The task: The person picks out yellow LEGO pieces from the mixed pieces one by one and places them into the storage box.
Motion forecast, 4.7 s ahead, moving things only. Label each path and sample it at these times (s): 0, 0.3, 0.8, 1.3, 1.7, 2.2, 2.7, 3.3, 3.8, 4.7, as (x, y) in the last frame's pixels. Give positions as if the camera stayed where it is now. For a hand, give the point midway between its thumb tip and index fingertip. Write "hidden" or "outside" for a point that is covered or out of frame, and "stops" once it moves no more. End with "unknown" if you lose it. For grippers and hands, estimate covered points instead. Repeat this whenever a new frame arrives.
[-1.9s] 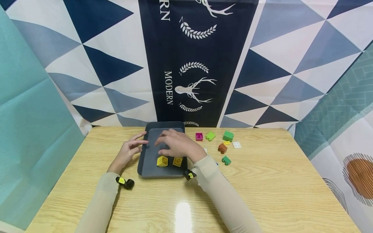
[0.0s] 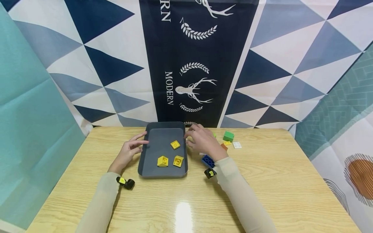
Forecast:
right hand: (192, 140) (198, 140) (208, 139) (215, 141) (220, 141) (225, 139) (230, 138) (229, 141) (228, 142) (228, 144)

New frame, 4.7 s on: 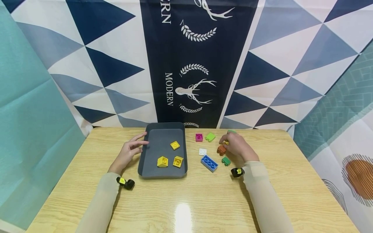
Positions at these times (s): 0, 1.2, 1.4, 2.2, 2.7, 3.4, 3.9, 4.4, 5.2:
small flat yellow LEGO piece: (226, 143) (226, 144) (226, 144) (228, 140) (229, 137) (227, 130) (225, 128) (223, 129) (218, 129)
right hand: (227, 145) (229, 147) (229, 147) (230, 143) (230, 140) (229, 131) (228, 129) (225, 130) (220, 131)

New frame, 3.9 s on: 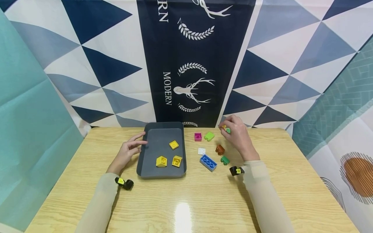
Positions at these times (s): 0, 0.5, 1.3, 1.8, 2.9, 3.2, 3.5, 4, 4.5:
small flat yellow LEGO piece: (224, 127) (222, 128) (217, 128) (216, 126) (201, 127) (197, 127) (193, 127) (185, 126) (177, 125)
right hand: (226, 128) (224, 129) (219, 130) (218, 128) (203, 129) (199, 129) (194, 129) (186, 129) (178, 128)

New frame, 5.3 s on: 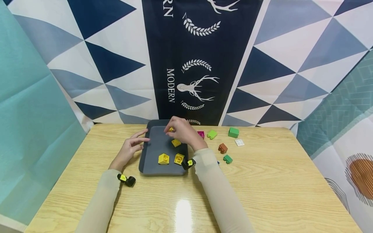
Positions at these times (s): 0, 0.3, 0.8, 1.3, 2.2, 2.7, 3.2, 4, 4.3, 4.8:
small flat yellow LEGO piece: (171, 129) (169, 134) (167, 140) hidden hidden hidden hidden hidden hidden (169, 150)
right hand: (172, 134) (171, 139) (170, 147) (169, 152) (171, 153) (170, 154) (166, 154) (161, 152) (160, 150) (164, 150)

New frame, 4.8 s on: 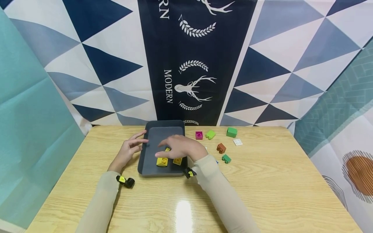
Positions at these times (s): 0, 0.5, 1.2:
right hand: (163, 151) (170, 146) (193, 142)

